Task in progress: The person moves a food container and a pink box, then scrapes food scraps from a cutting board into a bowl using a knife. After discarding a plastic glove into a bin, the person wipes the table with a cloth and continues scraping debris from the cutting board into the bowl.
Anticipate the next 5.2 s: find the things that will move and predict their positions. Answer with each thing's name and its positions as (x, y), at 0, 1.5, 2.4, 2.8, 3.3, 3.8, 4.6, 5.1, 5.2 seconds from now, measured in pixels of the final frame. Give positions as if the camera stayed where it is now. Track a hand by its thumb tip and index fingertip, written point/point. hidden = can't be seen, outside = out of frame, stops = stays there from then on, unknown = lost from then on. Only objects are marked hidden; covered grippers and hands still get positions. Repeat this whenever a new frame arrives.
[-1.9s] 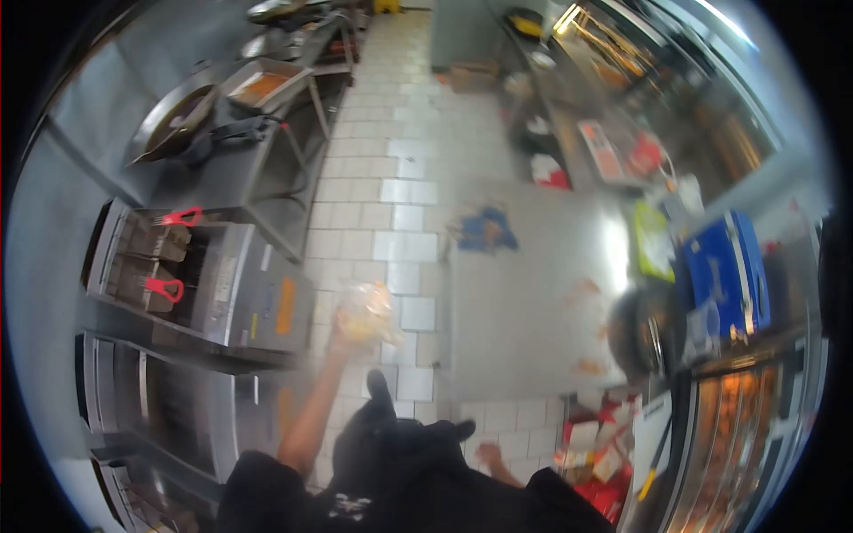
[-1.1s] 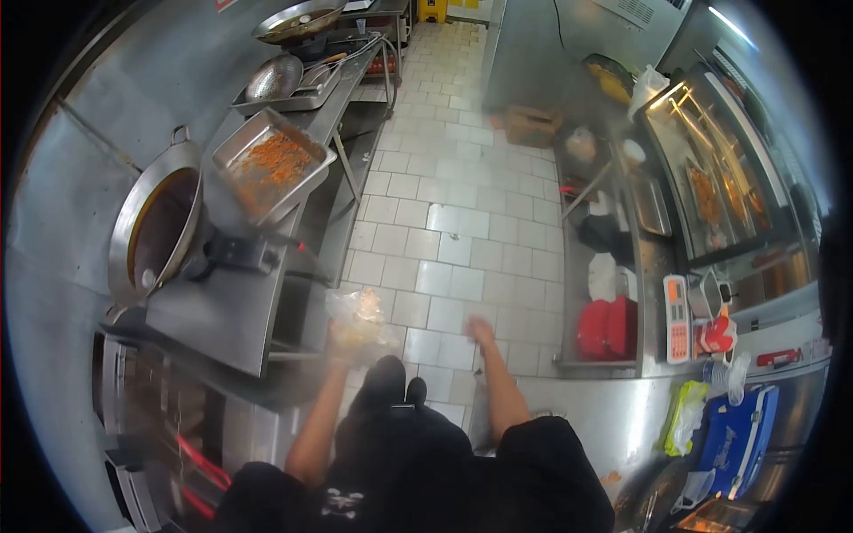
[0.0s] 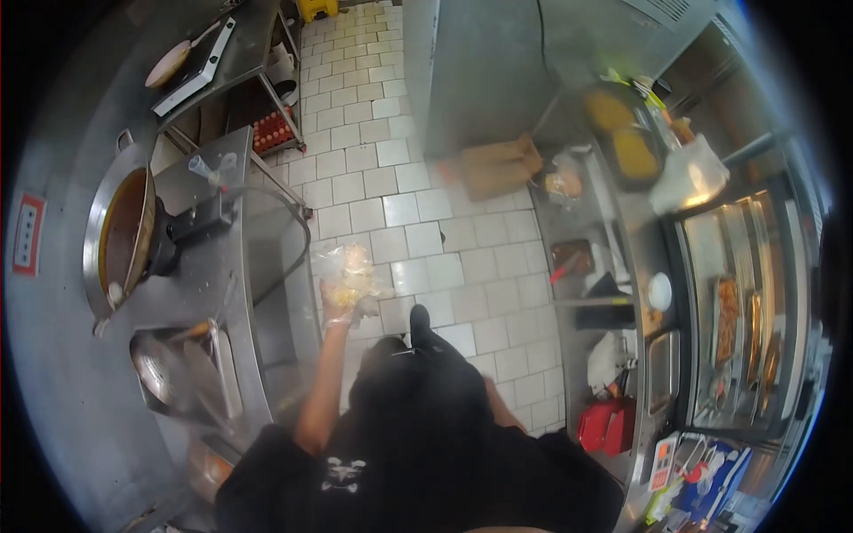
clear plastic bag with food waste: hidden hidden hidden (292, 15) outside outside outside outside outside
flat orange box: (449, 171) (445, 173) (388, 73) (372, 15) (384, 20) outside outside hidden hidden
right hand: (473, 381)/(474, 384) (446, 179)/(450, 179) (383, 73)/(390, 77) (369, 14)/(373, 16) (381, 16)/(384, 22) outside outside outside outside

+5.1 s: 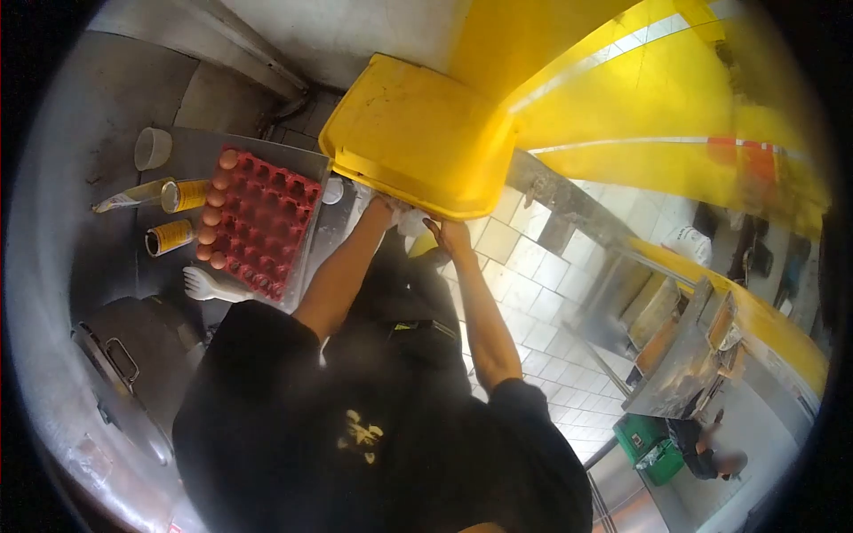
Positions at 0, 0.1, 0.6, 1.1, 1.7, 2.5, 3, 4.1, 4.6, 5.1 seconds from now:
small crumpled plastic wrapper: hidden hidden hidden hidden (447, 213) (464, 222) (447, 207) hidden hidden hidden
left hand: (378, 210)/(365, 202) (384, 199)/(371, 191) (401, 187)/(391, 181) (410, 192)/(403, 183) (433, 239)/(430, 229) (462, 221)/(465, 218) (433, 212)/(437, 200) (519, 425)/(533, 407) (443, 477)/(444, 459) (388, 510)/(386, 491)
right hand: (428, 225)/(434, 207) (431, 224)/(441, 208) (466, 333)/(474, 330) (461, 306)/(462, 301) (441, 306)/(441, 302) (445, 308)/(445, 304) (444, 303)/(442, 300) (469, 404)/(470, 399) (391, 478)/(393, 475) (378, 519)/(372, 518)

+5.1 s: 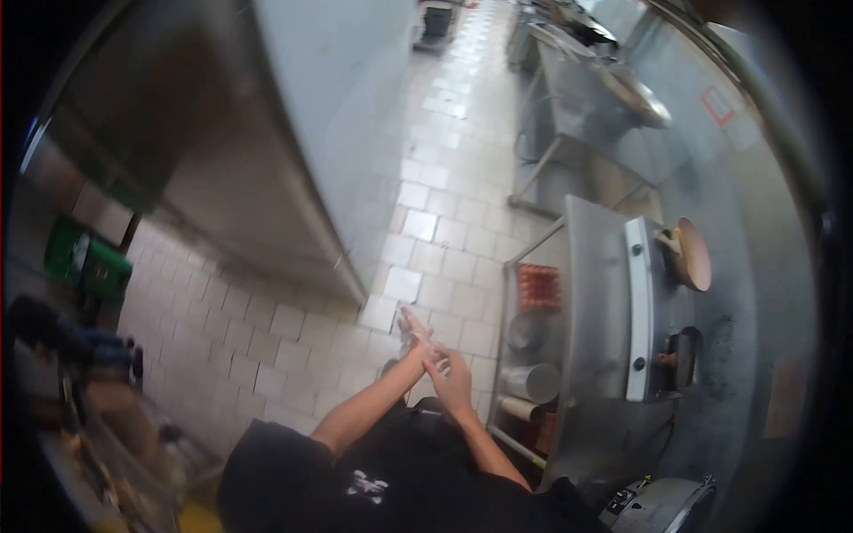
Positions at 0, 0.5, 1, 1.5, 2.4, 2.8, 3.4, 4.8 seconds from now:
clump of fried food scraps: hidden hidden hidden hidden (361, 12) (361, 12) outside outside
left hand: (403, 312)/(406, 322) (473, 174)/(463, 189) (432, 89)/(426, 115) (442, 60)/(436, 71) (367, 13)/(364, 17) (366, 10)/(363, 13) outside/(362, 1) outside
right hand: (429, 364)/(441, 351) (500, 216)/(501, 216) (473, 108)/(474, 107) (471, 60)/(473, 62) (452, 43)/(453, 47) (454, 39)/(454, 44) (437, 20)/(436, 23) (485, 39)/(485, 42)

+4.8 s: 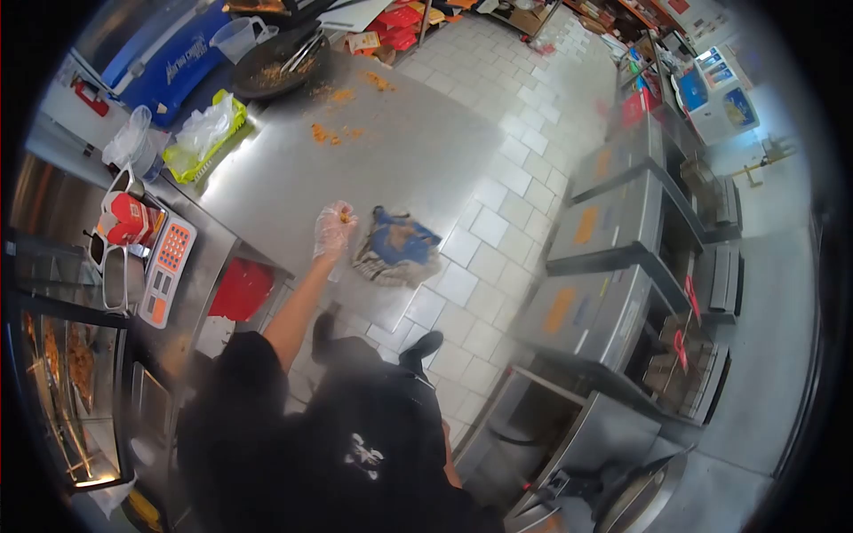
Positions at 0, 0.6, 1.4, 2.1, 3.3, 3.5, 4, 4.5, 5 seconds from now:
clump of fried food scraps: (344, 215) (373, 177) (378, 154) (372, 164) stops
left hand: (355, 219)/(349, 213) (392, 175)/(389, 170) (401, 113)/(388, 117) (454, 119)/(451, 132) (420, 173)/(411, 193) (431, 123)/(417, 138) (440, 128)/(451, 144) (394, 128)/(391, 150) (329, 167)/(321, 184)
right hand: (437, 413)/(436, 414) (536, 288)/(534, 291) (544, 142)/(544, 150) (415, 37)/(411, 47) (413, 57)/(414, 61) (410, 58)/(411, 61) (407, 63)/(410, 68) (397, 49)/(398, 56) (375, 12)/(366, 18)

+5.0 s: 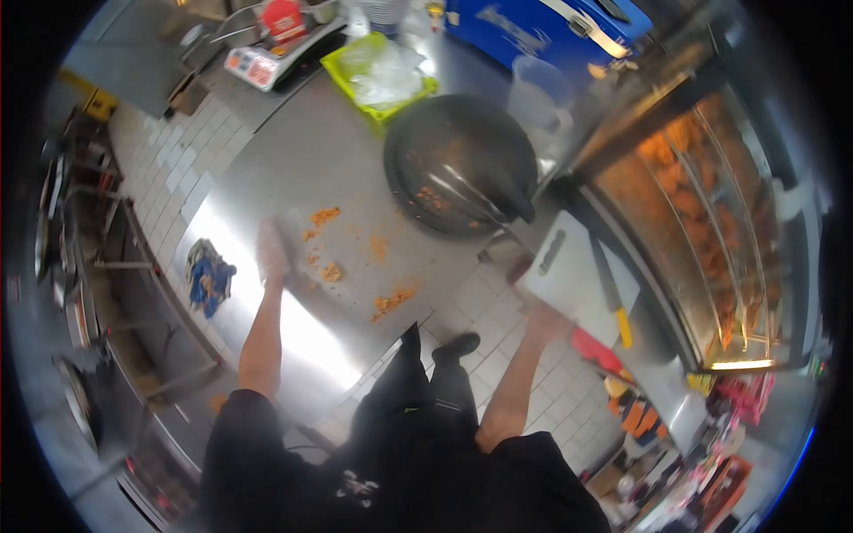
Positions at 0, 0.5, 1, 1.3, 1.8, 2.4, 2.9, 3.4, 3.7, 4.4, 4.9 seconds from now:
white cutting board: (580, 278) (573, 291) (573, 266) (573, 266) (573, 266) (566, 281) (510, 362) (457, 319) (460, 314) (467, 315) (466, 308)
yellow-handled knife: (610, 289) (610, 289) (598, 269) (617, 309) (640, 351) stops
left hand: (270, 229)/(269, 219) (304, 200)/(309, 186) (305, 199)/(309, 186) (302, 201)/(307, 187) (286, 195)/(292, 185) (298, 198)/(306, 187) (295, 217)/(299, 201) (370, 194)/(377, 178) (399, 209)/(398, 204) (428, 236)/(443, 228) (458, 255)/(477, 241)
right hand: (575, 315)/(571, 300) (571, 324)/(569, 316) (614, 309)/(621, 295) (633, 347)/(638, 331) (639, 368)/(651, 371) (556, 310)/(563, 307) (536, 386)/(538, 377) (483, 336)/(483, 330) (486, 328)/(486, 320) (487, 322)/(487, 316) (483, 312)/(482, 305)

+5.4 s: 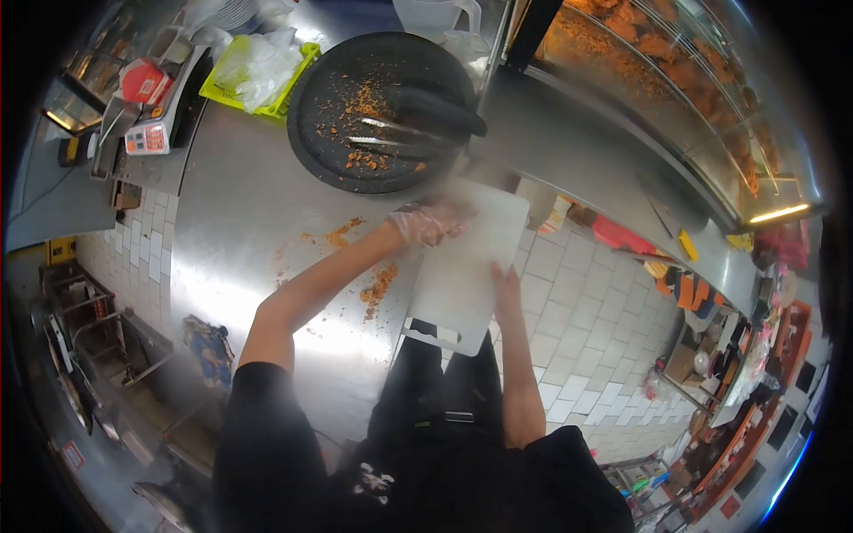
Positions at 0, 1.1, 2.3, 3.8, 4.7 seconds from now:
left hand: (465, 229)/(476, 208) (406, 212)/(407, 190) (251, 282)/(235, 270) (272, 336)/(263, 329) (422, 254)/(424, 232)
right hand: (494, 264)/(494, 253) (490, 256)/(487, 247) (491, 249)/(487, 241) (511, 256)/(506, 246) (496, 263)/(491, 254)

